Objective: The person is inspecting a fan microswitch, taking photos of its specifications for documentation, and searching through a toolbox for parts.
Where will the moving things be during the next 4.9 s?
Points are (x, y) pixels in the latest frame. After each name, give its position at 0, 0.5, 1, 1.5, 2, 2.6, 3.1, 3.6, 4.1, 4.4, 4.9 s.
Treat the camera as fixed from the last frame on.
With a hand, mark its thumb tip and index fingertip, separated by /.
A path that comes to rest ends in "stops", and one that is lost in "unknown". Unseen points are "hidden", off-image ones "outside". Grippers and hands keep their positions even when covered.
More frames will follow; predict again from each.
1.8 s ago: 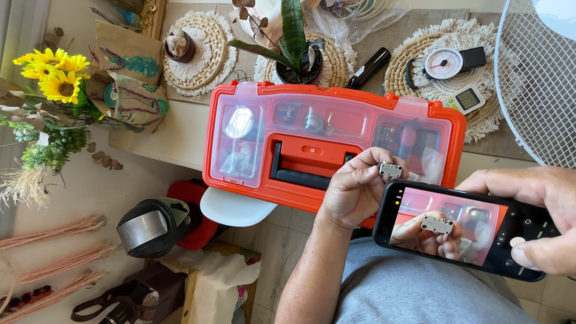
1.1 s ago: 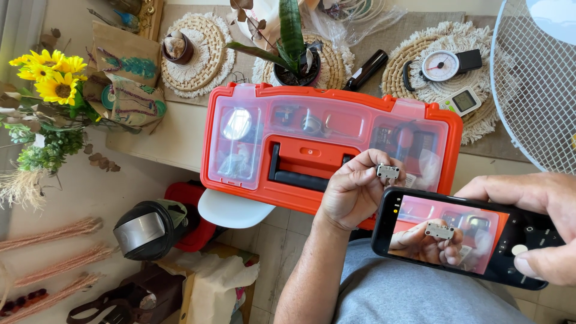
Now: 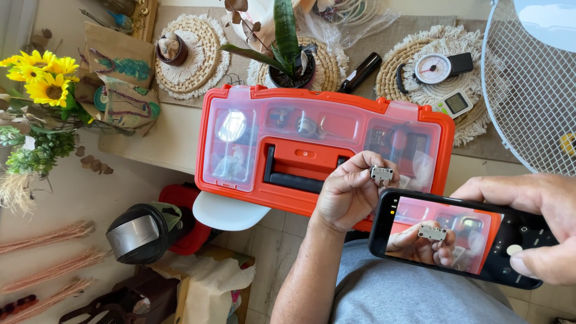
black smartphone: (462, 238) (462, 238) (461, 238) (461, 237) (461, 237) (462, 237) (460, 226) (460, 220) (463, 206) (451, 194) (415, 183)
small gray and black microswitch: (383, 174) (382, 174) (381, 174) (382, 174) (382, 174) (382, 173) (380, 173) (382, 172) (377, 168) stops
left hand: (368, 173)/(378, 168) (367, 174)/(378, 168) (368, 173)/(377, 168) (369, 172)/(377, 168) (368, 173)/(377, 168) (368, 173)/(378, 169) (369, 173)/(378, 167) (368, 172)/(377, 167) (373, 181)/(377, 177) (377, 192)/(382, 177) (347, 194)/(406, 176)
right hand: (517, 267)/(445, 222) (515, 261)/(444, 224) (515, 263)/(443, 222) (516, 265)/(443, 223) (515, 263)/(444, 223) (516, 263)/(444, 222) (513, 280)/(444, 208) (506, 270)/(452, 205) (507, 253)/(453, 190) (488, 234)/(446, 180) (448, 216)/(436, 169)

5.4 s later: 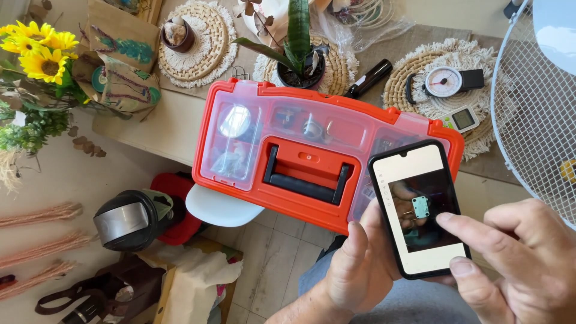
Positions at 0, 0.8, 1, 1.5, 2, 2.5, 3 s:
black smartphone: (419, 209) (420, 218) (424, 224) (439, 231) (429, 232) (424, 237) (414, 236)
left hand: (352, 224)/(415, 191) (358, 242)/(421, 187) (361, 247)/(425, 187) (374, 265)/(436, 205) (360, 264)/(422, 199) (354, 271)/(420, 199) (346, 273)/(404, 192)
right hand: (464, 257)/(450, 214) (483, 247)/(474, 212) (470, 234)/(474, 212) (448, 242)/(447, 229) (431, 258)/(454, 206) (433, 269)/(451, 200) unknown

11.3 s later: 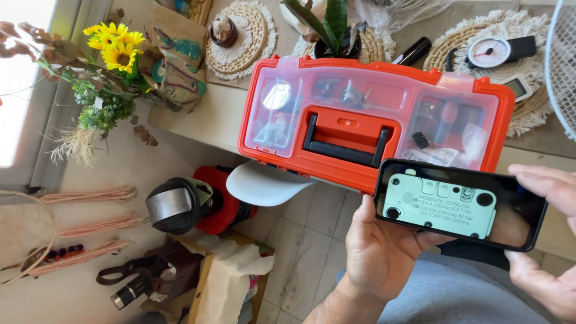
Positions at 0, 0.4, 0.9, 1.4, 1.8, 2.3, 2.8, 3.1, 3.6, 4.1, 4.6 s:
black smartphone: (460, 205) (481, 198) (507, 175) (521, 164) (515, 164) (514, 166) (522, 168) (529, 169) (538, 173) (552, 169) (537, 161)
left hand: (368, 195)/(415, 178) (388, 195)/(451, 165) (424, 182)/(485, 152) (442, 178)/(491, 143) (442, 179)/(491, 146) (441, 181)/(488, 147) (451, 181)/(501, 148) (457, 183)/(506, 149) (469, 185)/(505, 148) (482, 179)/(517, 143) (468, 171)/(506, 138)
right hand: (518, 249)/(526, 175) (519, 251)/(565, 186) (548, 228)/outside (556, 227)/outside (566, 228)/outside (561, 229)/outside outside outside outside outside outside

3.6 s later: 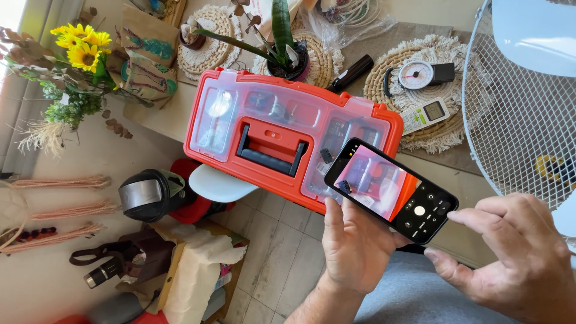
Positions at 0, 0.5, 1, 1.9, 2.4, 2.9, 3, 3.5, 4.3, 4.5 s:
black smartphone: (392, 191) (404, 189) (397, 181) (417, 189) (445, 185) (426, 189) stops
small gray and black microswitch: (327, 156) (327, 156) (327, 156) (327, 156) (327, 156) (327, 156) (327, 156) (324, 151) (331, 168) (335, 171)
left hand: (328, 199)/(376, 168) (340, 194)/(387, 164) (334, 186)/(383, 158) (368, 195)/(412, 172) (412, 219)/(413, 197) (345, 185)/(339, 179) (332, 170)/(327, 160) (320, 151)/(319, 134) (317, 165)/(331, 155) (326, 168)/(332, 158)
right hand: (430, 246)/(455, 213) (443, 241)/(470, 212) (432, 230)/(456, 200) (416, 233)/(451, 176) (438, 220)/(466, 169) (429, 219)/(445, 184) (429, 219)/(443, 185) (428, 218)/(447, 183) stops

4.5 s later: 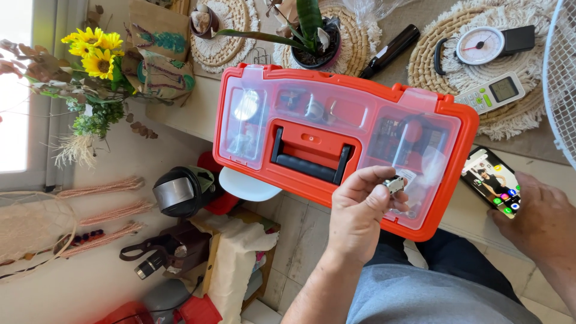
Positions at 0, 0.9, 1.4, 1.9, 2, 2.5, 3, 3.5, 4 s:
small gray and black microswitch: (394, 185) (393, 172) stops
left hand: (387, 187)/(391, 172) (399, 178)/(390, 162) (403, 181)/(391, 163) (514, 236)/(495, 207) outside outside outside outside outside
right hand: (496, 214)/(518, 173) (494, 214)/(519, 175) (491, 216)/(522, 177) (539, 267)/(560, 252) (561, 282)/outside outside outside outside outside

